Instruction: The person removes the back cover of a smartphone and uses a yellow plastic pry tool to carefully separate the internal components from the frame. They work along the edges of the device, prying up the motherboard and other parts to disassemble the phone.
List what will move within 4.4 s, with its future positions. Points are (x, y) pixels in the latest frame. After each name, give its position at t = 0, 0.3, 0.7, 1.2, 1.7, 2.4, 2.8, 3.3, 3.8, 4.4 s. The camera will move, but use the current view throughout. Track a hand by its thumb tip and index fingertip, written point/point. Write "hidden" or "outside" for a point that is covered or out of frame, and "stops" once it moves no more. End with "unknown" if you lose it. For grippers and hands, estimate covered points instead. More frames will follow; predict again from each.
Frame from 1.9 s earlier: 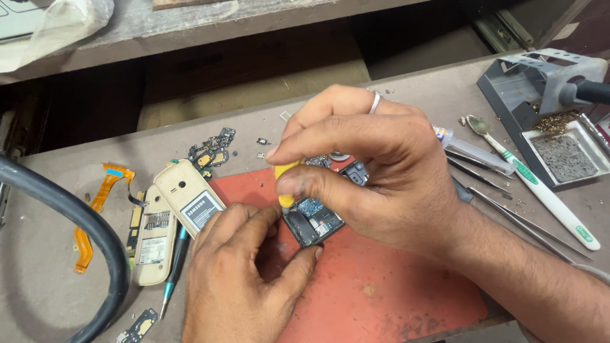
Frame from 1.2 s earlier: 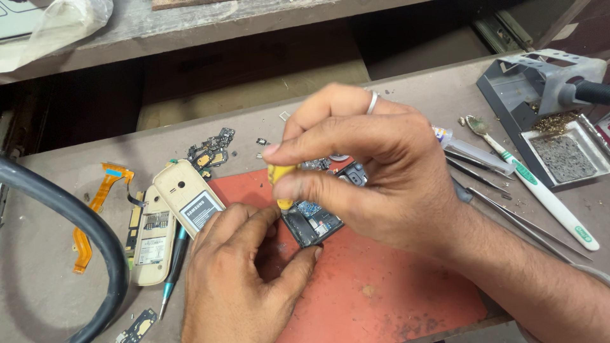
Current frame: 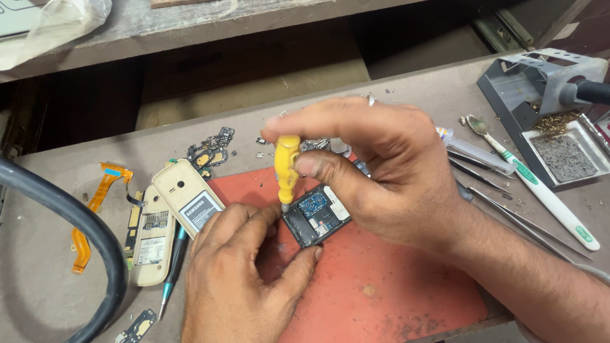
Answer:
yellow-handled screwdriver: (286, 170) (284, 183) (296, 172) (299, 178) (283, 184) (276, 186) (275, 192) (277, 185) (275, 194) (278, 187)
left hand: (313, 253)/(281, 211) (310, 256)/(281, 216) (311, 255)/(280, 212) (312, 256)/(280, 213) (311, 258)/(282, 217) (311, 259)/(284, 225) (312, 258)/(282, 236) (311, 259)/(282, 215) (312, 257)/(283, 225) (312, 256)/(282, 225)
right hand: (305, 165)/(280, 133) (296, 179)/(279, 156) (318, 166)/(296, 132) (310, 178)/(304, 153) (299, 189)/(273, 158) (280, 214)/(266, 166) (279, 212)/(263, 179) (286, 178)/(256, 161) (279, 205)/(263, 186) (278, 205)/(263, 176)

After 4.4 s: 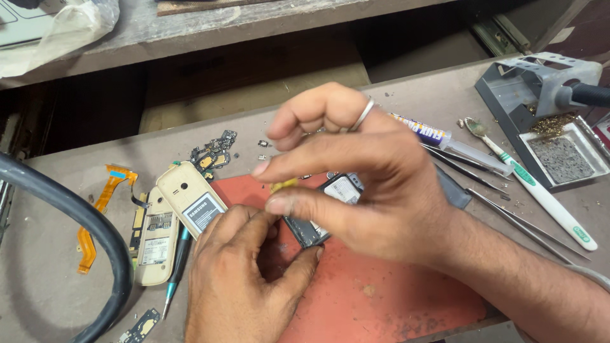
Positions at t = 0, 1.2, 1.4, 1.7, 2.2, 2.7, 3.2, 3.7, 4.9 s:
yellow-handled screwdriver: (281, 187) (284, 179) (289, 175) (307, 158) (346, 135) (408, 107) (440, 117) (405, 133) (391, 135)
black phone with open back: (328, 206) (328, 206) (328, 206) (328, 206) (328, 206) (328, 206) (351, 195) (337, 202) (389, 152)
left hand: (314, 255)/(284, 225) (312, 257)/(283, 216) (313, 258)/(283, 219) (313, 256)/(280, 205) (294, 211)/(291, 207) (244, 196)/(249, 186) (336, 230)/(309, 182) (330, 236)/(296, 188) (374, 191)/(348, 131)
right hand: (281, 205)/(267, 176) (288, 197)/(264, 149) (295, 188)/(274, 136) (308, 174)/(293, 107) (339, 151)/(344, 76) (387, 119)/(404, 50) (422, 108)/(446, 60) (389, 134)/(397, 106) (465, 167)/(466, 166)

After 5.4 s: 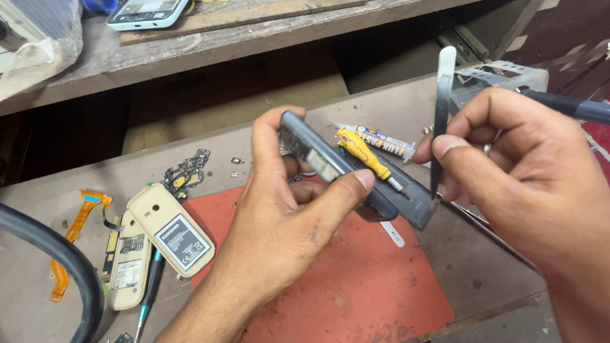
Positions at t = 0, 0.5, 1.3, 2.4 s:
black phone with open back: (335, 166) (300, 189) (297, 215) (293, 213)
dark straight tweezers: (440, 129) (400, 174) (410, 158) (402, 188)
left hand: (359, 176)/(304, 115) (284, 161)/(283, 173) (288, 250)/(281, 192) (278, 245)/(269, 187)
right hand: (443, 143)/(444, 144) (366, 206)/(361, 157) (398, 168)/(391, 150) (377, 196)/(390, 174)

